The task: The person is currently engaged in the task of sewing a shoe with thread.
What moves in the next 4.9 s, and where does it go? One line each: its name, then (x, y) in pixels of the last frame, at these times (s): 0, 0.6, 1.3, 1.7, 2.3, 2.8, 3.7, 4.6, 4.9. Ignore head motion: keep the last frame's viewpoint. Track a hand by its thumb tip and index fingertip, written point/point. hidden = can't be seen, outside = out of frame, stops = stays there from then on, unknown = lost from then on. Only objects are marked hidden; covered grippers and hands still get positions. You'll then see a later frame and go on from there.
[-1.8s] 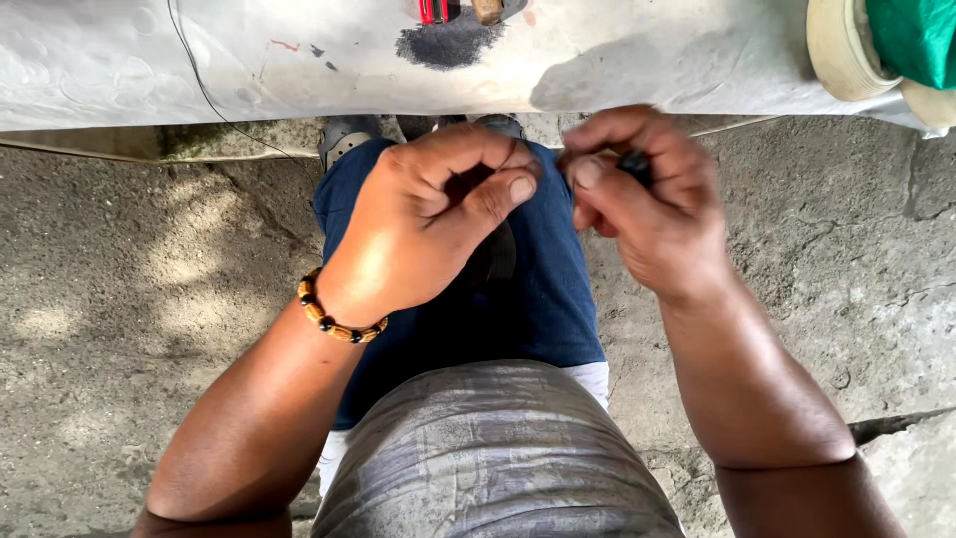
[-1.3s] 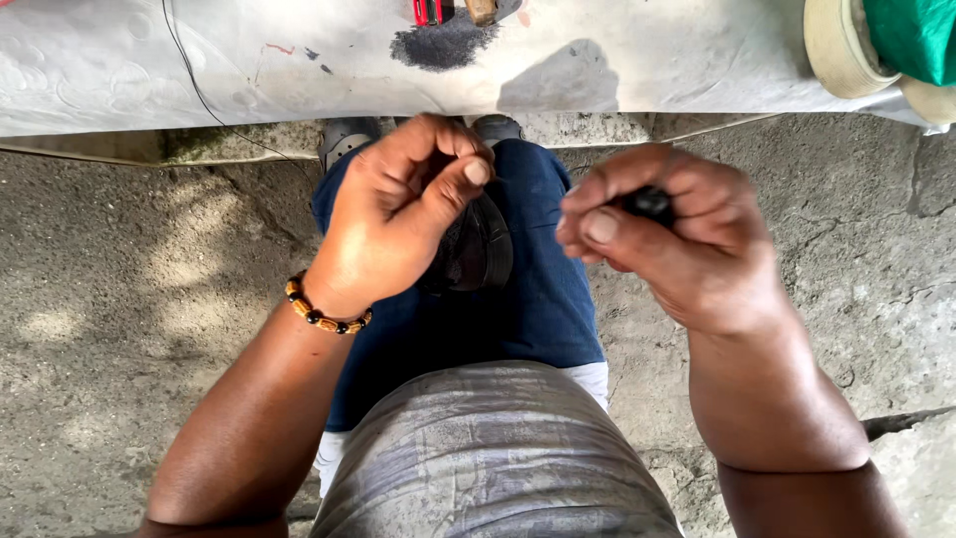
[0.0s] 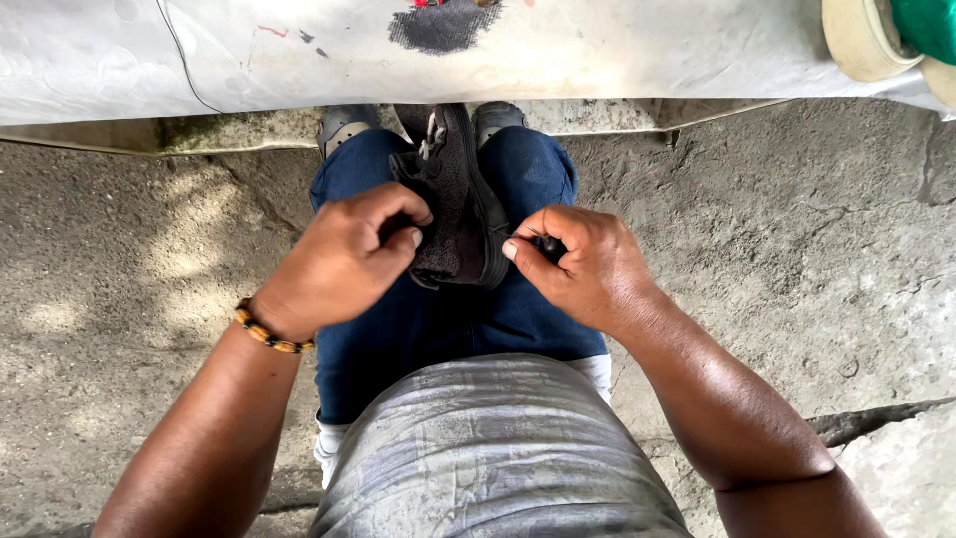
sewing awl with red and black handle: (545, 245) (541, 254) (537, 251) (538, 248) (552, 247) (557, 245) (549, 246) (526, 250) (540, 242)
thin black thread: (500, 230) (502, 239) (496, 239) (495, 239) (503, 240) (431, 207) (279, 136) stops
left hand: (417, 230)/(427, 223) (428, 225)/(419, 214) (417, 214)/(384, 229) (405, 211)/(377, 230) (366, 181)/(355, 169) (465, 253)/(450, 232) (475, 244)/(477, 246) (480, 255)/(482, 260) (480, 255)/(477, 254)
right hand: (512, 242)/(517, 242) (514, 245)/(522, 245) (513, 241)/(519, 251) (512, 238)/(521, 250) (518, 241)/(522, 245) (513, 257)/(517, 211) (545, 253)/(526, 227) (525, 255)/(521, 254) (548, 245)/(524, 242)

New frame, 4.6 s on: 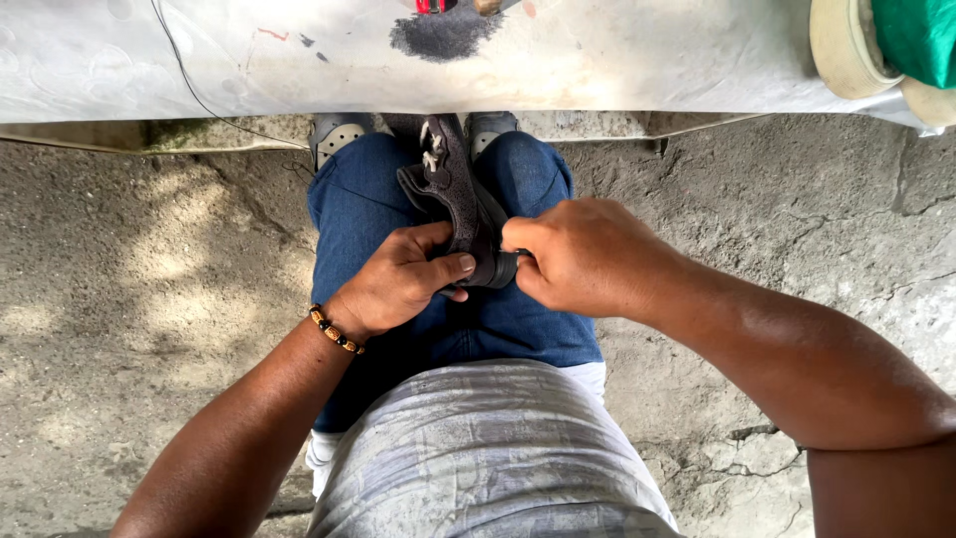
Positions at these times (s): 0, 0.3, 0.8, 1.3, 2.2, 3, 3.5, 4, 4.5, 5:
sewing awl with red and black handle: (523, 254) (537, 246) (538, 241) (522, 249) hidden hidden (522, 230) (547, 213) (541, 209) (531, 225)
thin black thread: (276, 140) (276, 140) (276, 140) (276, 140) (276, 140) (276, 140) (318, 169) (363, 200) (411, 233) hidden
left hand: (477, 258)/(478, 263) (477, 258)/(473, 257) (469, 259)/(474, 250) (472, 267)/(476, 262) (470, 262)/(469, 256) (471, 271)/(470, 262) (447, 219)/(449, 217) (343, 217)/(336, 191) (406, 236)/(414, 233) (460, 230)/(477, 227)
right hand: (522, 259)/(518, 257) (545, 249)/(520, 246) (539, 249)/(516, 240) (525, 255)/(526, 251) (512, 258)/(503, 249) (503, 258)/(486, 239) (522, 243)/(525, 228) (540, 231)/(542, 220) (528, 222)/(529, 210) (533, 236)/(532, 223)

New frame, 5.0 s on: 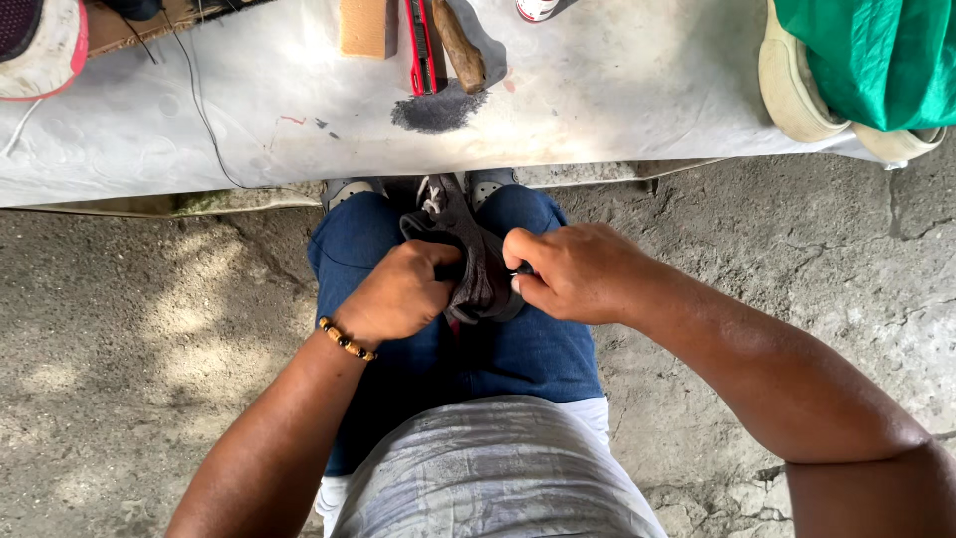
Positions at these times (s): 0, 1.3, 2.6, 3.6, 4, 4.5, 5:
dark knit shoe: (463, 247) (475, 255) (487, 290) stops
sewing awl with red and black handle: (523, 271) (522, 266) (534, 263) (526, 259) (570, 275) (645, 337) (584, 236)
thin black thread: hidden hidden (500, 271) (502, 272) (546, 265) (479, 182) (491, 214)
left hand: (459, 278)/(475, 274) (467, 281)/(477, 277) (337, 224)/(331, 212) (420, 255)/(422, 231) (497, 287)/(503, 253) (480, 208)/(480, 215) (489, 242)/(486, 218)
right hand: (525, 281)/(523, 268) (523, 291)/(532, 277) (530, 273)/(521, 255) (533, 262)/(520, 251) (574, 286)/(554, 295) (599, 360)/(572, 319) (541, 250)/(536, 241)

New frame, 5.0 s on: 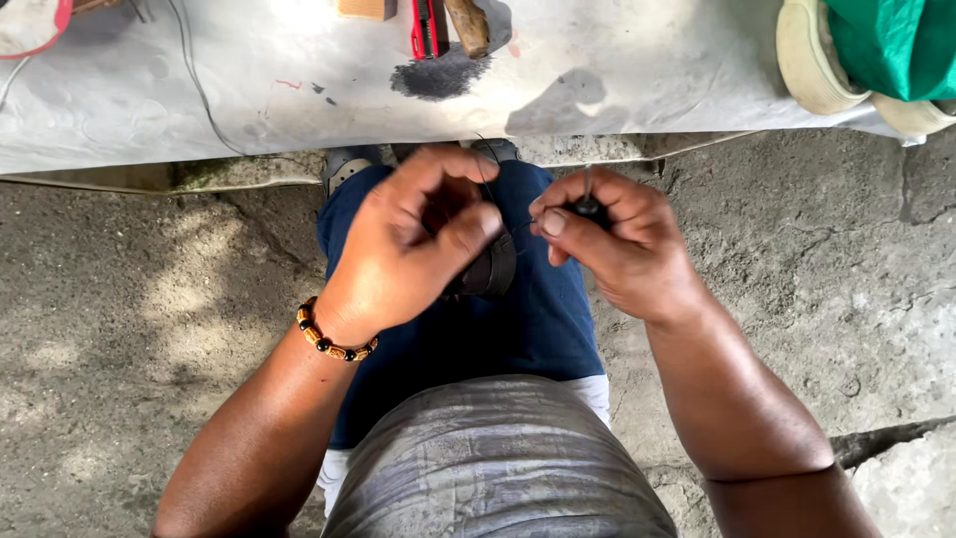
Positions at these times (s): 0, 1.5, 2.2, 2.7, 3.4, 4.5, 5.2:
dark knit shoe: (490, 266) (490, 266) (490, 266) (490, 266) (490, 266) (490, 266) (460, 221)
sewing awl with red and black handle: (589, 206) (693, 224) (624, 219) (534, 245) (545, 259) (561, 246) (556, 268)
thin black thread: (493, 182) (569, 252) (494, 133) (497, 243) (508, 252) (492, 247) (354, 223)
left hand: (490, 210)/(488, 185) (546, 261)/(551, 224) (438, 171)/(442, 170) (421, 242)/(432, 229) (423, 250)/(429, 240) (409, 242)/(391, 242) (477, 268)/(480, 263)
right hand: (544, 220)/(539, 211) (644, 247)/(639, 222) (598, 211)/(596, 167) (502, 248)/(498, 226) (503, 268)/(527, 246) (507, 264)/(527, 235) (548, 278)/(528, 247)

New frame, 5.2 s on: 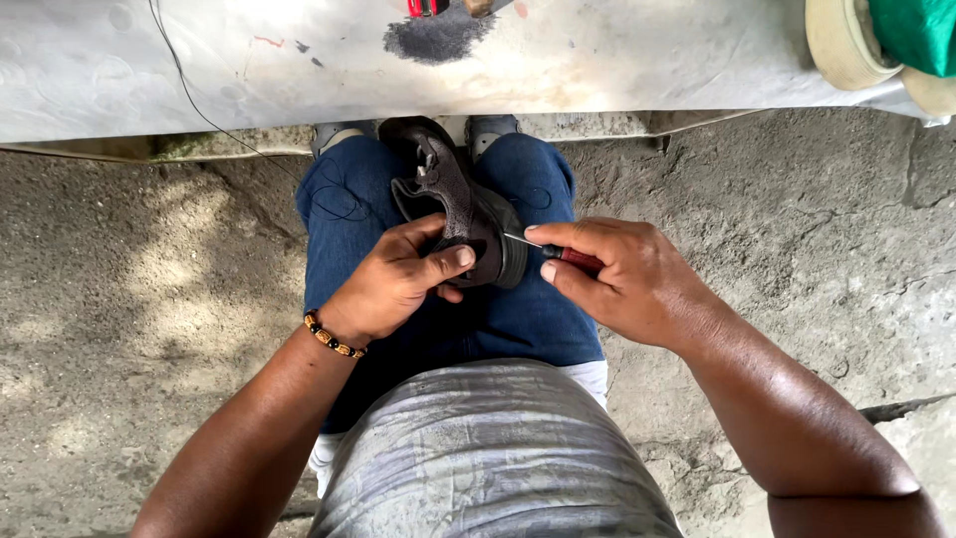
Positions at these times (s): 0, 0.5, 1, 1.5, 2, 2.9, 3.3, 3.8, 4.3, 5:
dark knit shoe: (460, 205) (461, 208) (464, 215) (454, 213) (454, 209) (450, 210) (446, 208) (444, 194) (459, 201) (462, 206)
sewing awl with red and black handle: (559, 253) (556, 255) (525, 258) (555, 259) (550, 256) (501, 264) (508, 248) (517, 227) (539, 222) (533, 236)
thin black thread: (338, 202) (338, 202) (338, 202) (338, 202) (338, 202) (338, 202) (338, 202) (338, 202) (404, 225) (337, 143)
left hand: (475, 251)/(478, 246) (473, 262)/(482, 243) (481, 271)/(488, 258) (498, 265)/(479, 266) (483, 270)/(482, 256) (463, 265)/(452, 277) (463, 264)/(451, 277) (449, 224)/(454, 216) (371, 233)/(375, 222) (456, 233)/(485, 227)
right hand: (550, 264)/(530, 230) (555, 263)/(533, 239) (552, 273)/(544, 266) (554, 263)/(532, 259) (547, 266)/(517, 251) (509, 271)/(505, 255) (497, 267)/(494, 253) (510, 248)/(505, 218) (532, 241)/(533, 222) (529, 248)/(534, 226)

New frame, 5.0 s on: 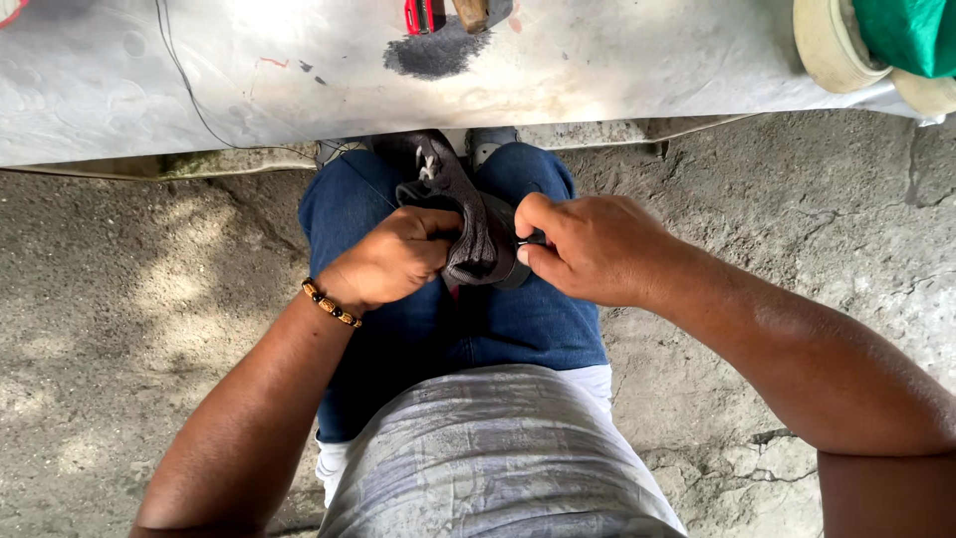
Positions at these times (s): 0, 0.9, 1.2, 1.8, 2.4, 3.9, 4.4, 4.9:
sewing awl with red and black handle: (533, 241) (540, 240) (571, 228) (545, 240) (524, 225) (566, 295) (533, 222) (632, 220)
thin black thread: (341, 154) (512, 232) (524, 230) (504, 238) (504, 234) (490, 263) (439, 219) (536, 218)
left hand: (458, 239)/(486, 233) (437, 238)/(441, 250) (438, 232)/(426, 250) (322, 193)/(316, 201) (345, 207)/(328, 172) (451, 153)/(465, 146) (465, 171)/(469, 153) (521, 224)/(528, 218)
right hand: (529, 252)/(533, 230) (537, 254)/(533, 249) (546, 244)/(555, 230) (524, 253)/(524, 233) (532, 230)/(518, 220) (542, 321)/(533, 311) (492, 230)/(496, 228) (562, 247)/(577, 220)

